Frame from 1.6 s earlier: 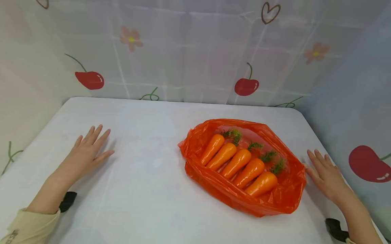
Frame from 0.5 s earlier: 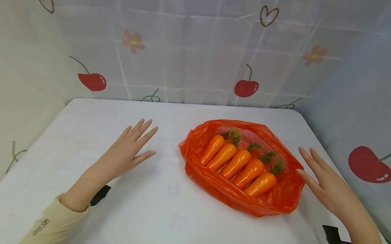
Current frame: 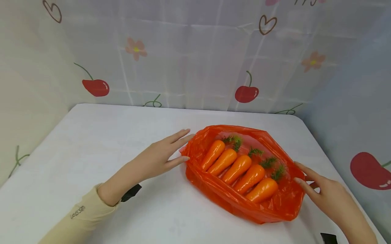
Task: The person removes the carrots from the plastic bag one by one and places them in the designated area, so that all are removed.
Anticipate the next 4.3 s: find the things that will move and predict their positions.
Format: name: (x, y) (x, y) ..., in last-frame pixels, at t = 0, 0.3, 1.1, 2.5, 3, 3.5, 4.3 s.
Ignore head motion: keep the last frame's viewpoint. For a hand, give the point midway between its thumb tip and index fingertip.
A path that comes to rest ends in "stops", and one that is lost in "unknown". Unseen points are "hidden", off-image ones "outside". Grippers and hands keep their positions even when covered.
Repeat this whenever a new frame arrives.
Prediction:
orange toy carrot: (213, 154) (213, 154) (215, 151) (216, 151) (222, 152) (224, 145) (165, 129)
left hand: (192, 149) (211, 152) (215, 157) (214, 155) (220, 153) (220, 147) (163, 133)

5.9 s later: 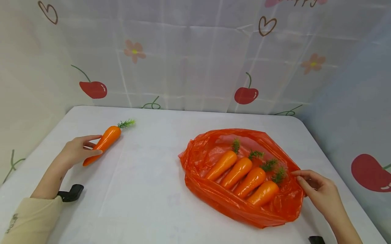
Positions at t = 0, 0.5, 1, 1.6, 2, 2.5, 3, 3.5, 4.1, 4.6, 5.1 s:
left hand: (104, 145) (99, 143) (99, 143) (108, 133) (138, 125) (176, 132) (210, 147) (223, 157) (225, 163) (225, 167) (222, 166)

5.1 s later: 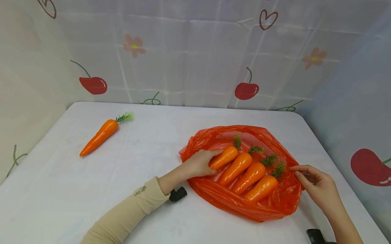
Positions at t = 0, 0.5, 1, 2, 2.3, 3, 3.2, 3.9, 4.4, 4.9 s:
orange toy carrot: (222, 159) (222, 158) (223, 157) (219, 151) (217, 143) (162, 133) (149, 134) (121, 137) (118, 139) (117, 140)
left hand: (222, 161) (222, 160) (222, 161) (216, 156) (213, 149) (160, 136) (148, 138) (121, 140) (118, 142) (117, 143)

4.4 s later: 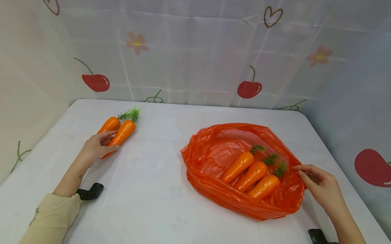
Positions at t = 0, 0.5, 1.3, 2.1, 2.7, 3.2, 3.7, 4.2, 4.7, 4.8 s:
left hand: (120, 139) (119, 140) (118, 139) (162, 129) (210, 145) (232, 164) (235, 171) (241, 171) stops

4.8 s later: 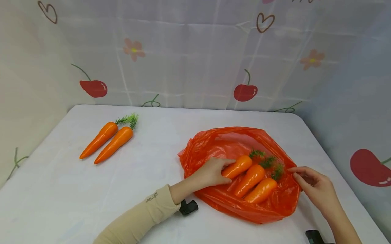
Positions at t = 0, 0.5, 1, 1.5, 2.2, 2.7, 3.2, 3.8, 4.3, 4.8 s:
orange toy carrot: (236, 167) (237, 166) (237, 165) (237, 161) (233, 147) (212, 140) (184, 136) (157, 141) (138, 144) (133, 146)
left hand: (237, 171) (235, 169) (235, 169) (234, 165) (228, 152) (209, 146) (181, 141) (154, 145) (136, 148) (131, 149)

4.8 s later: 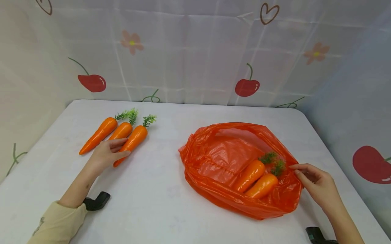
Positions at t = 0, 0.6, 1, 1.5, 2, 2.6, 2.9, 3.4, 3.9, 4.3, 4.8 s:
left hand: (131, 146) (129, 147) (128, 147) (127, 147) (126, 145) (158, 133) (184, 129) (223, 142) (246, 167) (250, 178) (251, 181)

